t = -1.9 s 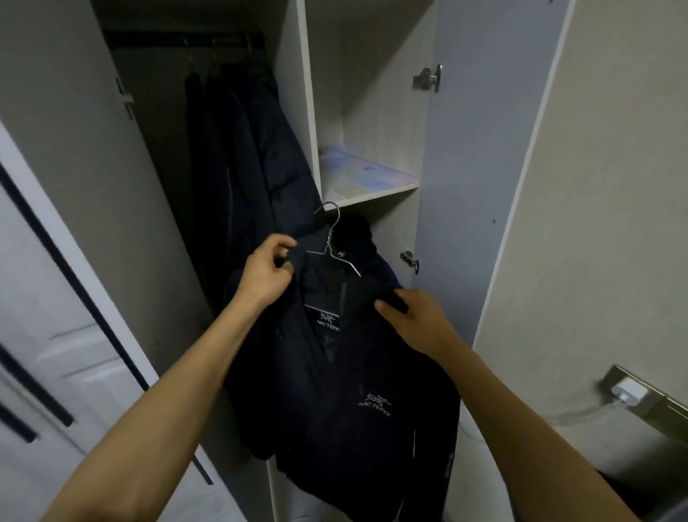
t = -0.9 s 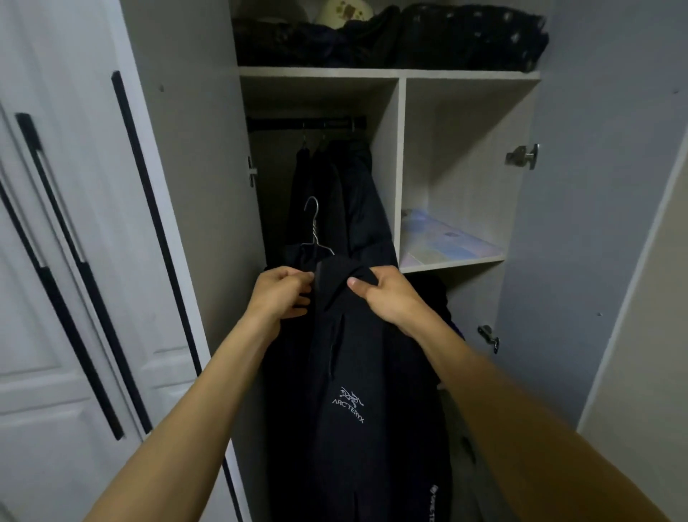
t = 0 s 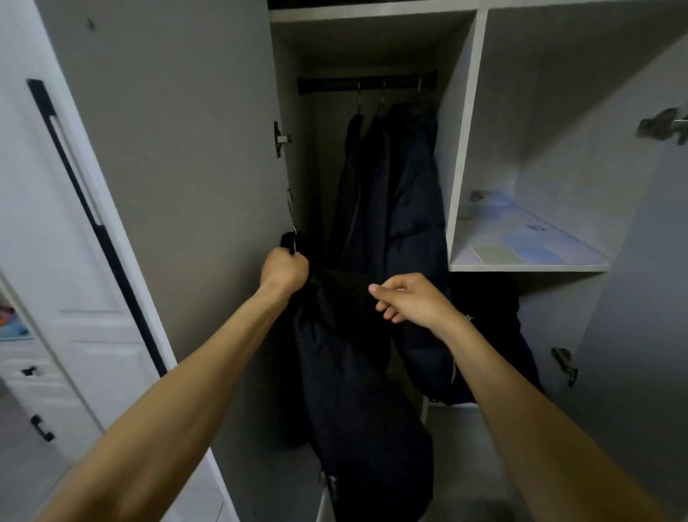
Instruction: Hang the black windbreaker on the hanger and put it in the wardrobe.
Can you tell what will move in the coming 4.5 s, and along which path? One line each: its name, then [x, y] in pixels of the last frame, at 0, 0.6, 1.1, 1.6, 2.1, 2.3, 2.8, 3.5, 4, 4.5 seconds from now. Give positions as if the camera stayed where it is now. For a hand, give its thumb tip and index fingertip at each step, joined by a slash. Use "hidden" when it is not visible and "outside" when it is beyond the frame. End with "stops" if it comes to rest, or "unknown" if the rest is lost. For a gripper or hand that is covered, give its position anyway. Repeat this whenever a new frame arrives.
black windbreaker: [355, 387] [297, 329] [302, 312] [310, 307] [315, 309] [326, 281] [331, 246] [325, 204] [323, 212] [331, 229]
metal wire hanger: [295, 237] [307, 193] [310, 194] [316, 193] [311, 180] [322, 147] [329, 122] [331, 93] [326, 109] [327, 109]
dark navy zippered jacket: [348, 210] [348, 210] [348, 210] [359, 209] [380, 234] [382, 227] [370, 194] [368, 166] [370, 175] [369, 192]
left hand: [297, 253]/[297, 261] [300, 205]/[294, 211] [307, 203]/[301, 207] [310, 204]/[308, 211] [312, 196]/[311, 203] [319, 164]/[319, 172] [323, 131]/[323, 142] [328, 97]/[322, 98] [326, 114]/[325, 122] [350, 162]/[342, 128]
right hand: [368, 285]/[372, 298] [359, 240]/[361, 244] [373, 229]/[371, 234] [365, 231]/[362, 235] [397, 227]/[398, 211] [395, 231]/[392, 217] [365, 159]/[376, 172] [384, 150]/[383, 154] [383, 157]/[382, 163] [372, 187]/[374, 185]

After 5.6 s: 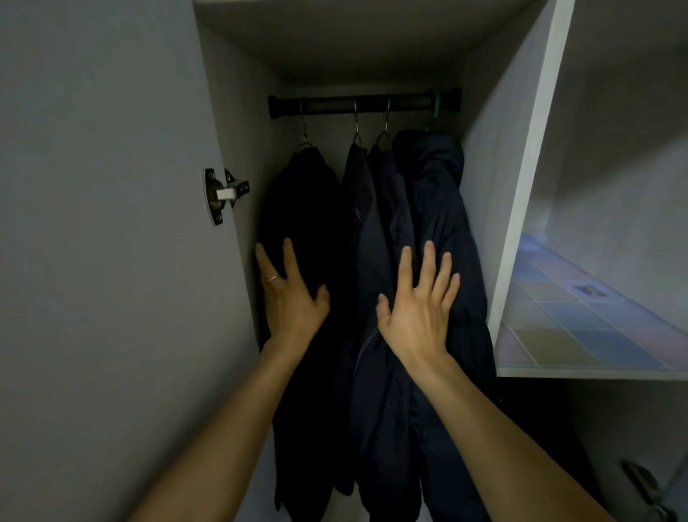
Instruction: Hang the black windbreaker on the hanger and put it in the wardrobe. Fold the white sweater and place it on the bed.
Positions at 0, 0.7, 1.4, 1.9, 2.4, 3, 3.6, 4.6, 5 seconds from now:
left hand: [323, 285]/[287, 239] [412, 419]/[441, 374] outside unknown
right hand: [386, 296]/[410, 250] [429, 440]/[416, 410] outside unknown

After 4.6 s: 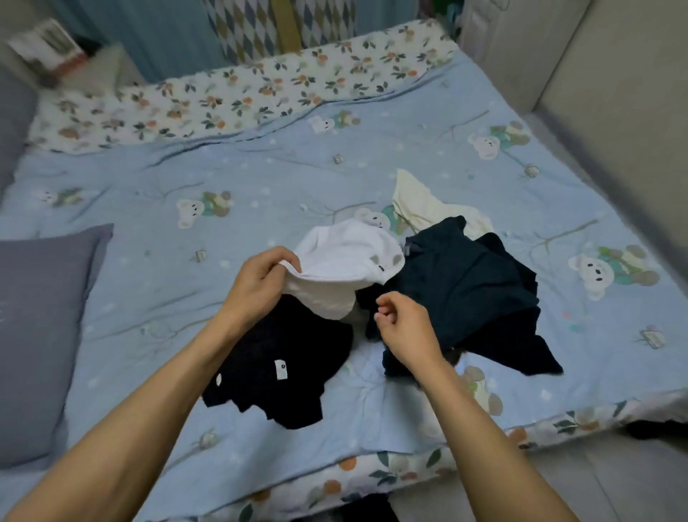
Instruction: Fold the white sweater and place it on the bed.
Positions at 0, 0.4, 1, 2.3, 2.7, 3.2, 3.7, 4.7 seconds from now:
white sweater: [342, 264] [196, 347] [84, 482] outside outside outside outside outside
left hand: [279, 273]/[301, 274] outside/[11, 395] outside [69, 499]/[40, 511] outside outside outside unknown
right hand: [380, 315]/[377, 303] [227, 345]/[224, 294] [29, 435]/[16, 423] outside [139, 457]/[122, 497] outside [47, 404]/[45, 402] unknown

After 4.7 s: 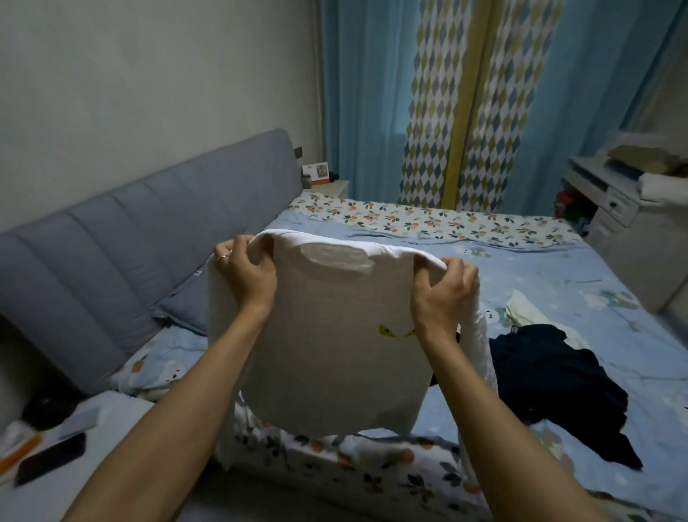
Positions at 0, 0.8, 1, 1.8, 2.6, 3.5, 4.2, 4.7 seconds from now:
white sweater: [344, 339] [320, 333] [323, 323] [342, 347] [359, 329] [378, 314] [328, 342] [313, 330]
left hand: [263, 242]/[263, 252] [294, 270]/[290, 273] [305, 262]/[302, 267] [349, 323]/[351, 326] [389, 331]/[406, 319] [425, 304]/[430, 305] [253, 365]/[252, 368] [237, 349]/[237, 351]
right hand: [423, 261]/[433, 267] [381, 293]/[386, 297] [379, 282]/[386, 287] [391, 339]/[390, 342] [412, 351]/[405, 352] [458, 318]/[455, 317] [294, 346]/[292, 348] [273, 348]/[273, 351]

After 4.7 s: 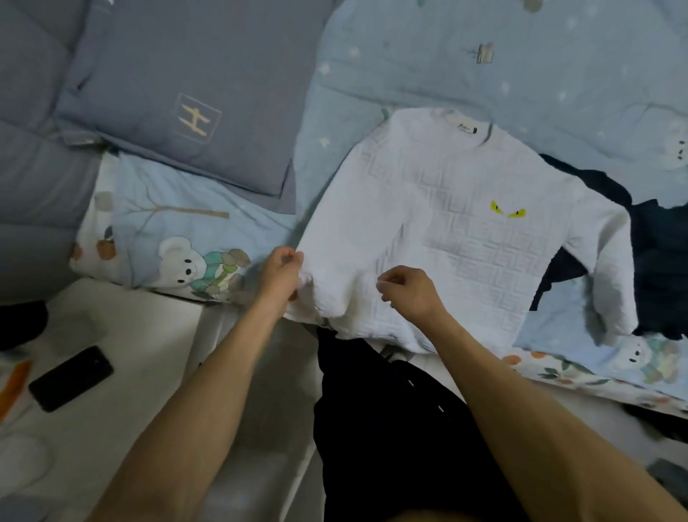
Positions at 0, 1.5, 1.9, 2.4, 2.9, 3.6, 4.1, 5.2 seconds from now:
white sweater: [446, 237] [502, 269] [548, 271] [540, 263] [609, 281] [481, 253] [469, 247] [478, 236]
left hand: [298, 253]/[298, 256] [499, 211]/[504, 208] [659, 300]/[673, 306] [659, 310]/[659, 311] [685, 309]/[687, 306] [419, 264]/[413, 249] [471, 230]/[470, 229] [553, 224]/[556, 199]
right hand: [381, 284]/[381, 288] [563, 271]/[562, 263] [660, 346]/[655, 336] [630, 331]/[617, 327] [657, 325]/[650, 327] [498, 281]/[488, 280] [547, 268]/[544, 257] [546, 245]/[554, 257]

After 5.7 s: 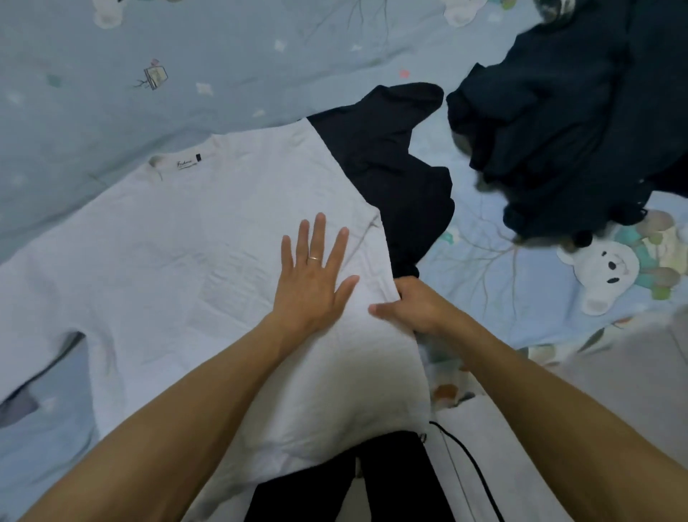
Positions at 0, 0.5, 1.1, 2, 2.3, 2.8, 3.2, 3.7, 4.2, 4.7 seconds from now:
white sweater: [253, 301] [261, 313] [270, 342] [192, 381] [149, 392] [102, 377] [166, 347] [209, 339] [253, 319] [262, 318]
left hand: [353, 274]/[337, 228] [384, 394]/[367, 343] [354, 466]/[347, 452] outside [30, 515]/[28, 517] outside [35, 447]/[48, 445] [88, 431]/[105, 406] [244, 395]/[266, 362] [277, 389]/[323, 348]
right hand: [368, 304]/[368, 300] [437, 396]/[439, 398] [421, 448]/[427, 447] [217, 505]/[223, 491] [89, 475]/[95, 468] [22, 415]/[26, 414] [54, 348]/[48, 376] [145, 378]/[116, 368] [295, 293]/[296, 317] [352, 344]/[358, 346]

